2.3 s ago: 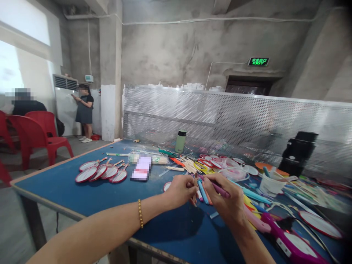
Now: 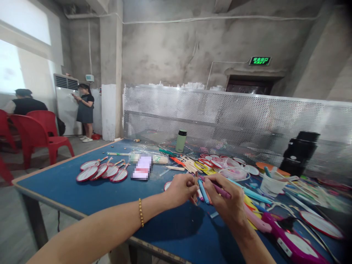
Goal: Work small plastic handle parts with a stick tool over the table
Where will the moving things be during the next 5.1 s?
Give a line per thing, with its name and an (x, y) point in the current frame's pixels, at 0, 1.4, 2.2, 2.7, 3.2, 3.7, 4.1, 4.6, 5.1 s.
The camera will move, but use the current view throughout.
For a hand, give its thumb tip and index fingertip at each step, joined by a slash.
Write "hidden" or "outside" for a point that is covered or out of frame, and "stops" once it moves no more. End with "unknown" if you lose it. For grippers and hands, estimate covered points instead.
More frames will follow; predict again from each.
purple marker pen: (216, 188) (213, 188) (214, 188) (214, 188) (218, 187) (222, 184) (217, 171) (217, 175) (214, 177)
small thin handle stick: (196, 186) (196, 186) (196, 185) (196, 186) (197, 185) (193, 181) (188, 170) (188, 173) (190, 172)
left hand: (199, 189)/(198, 192) (198, 190)/(197, 191) (198, 190)/(197, 191) (198, 189)/(197, 190) (199, 189)/(197, 191) (201, 186)/(198, 188) (192, 176)/(190, 178) (191, 180)/(190, 182) (197, 174)/(195, 180)
right hand: (206, 179)/(204, 184) (203, 180)/(201, 182) (205, 180)/(202, 183) (204, 181)/(200, 183) (209, 179)/(207, 179) (212, 176)/(206, 174) (206, 163)/(202, 163) (206, 166)/(204, 171) (204, 168)/(203, 174)

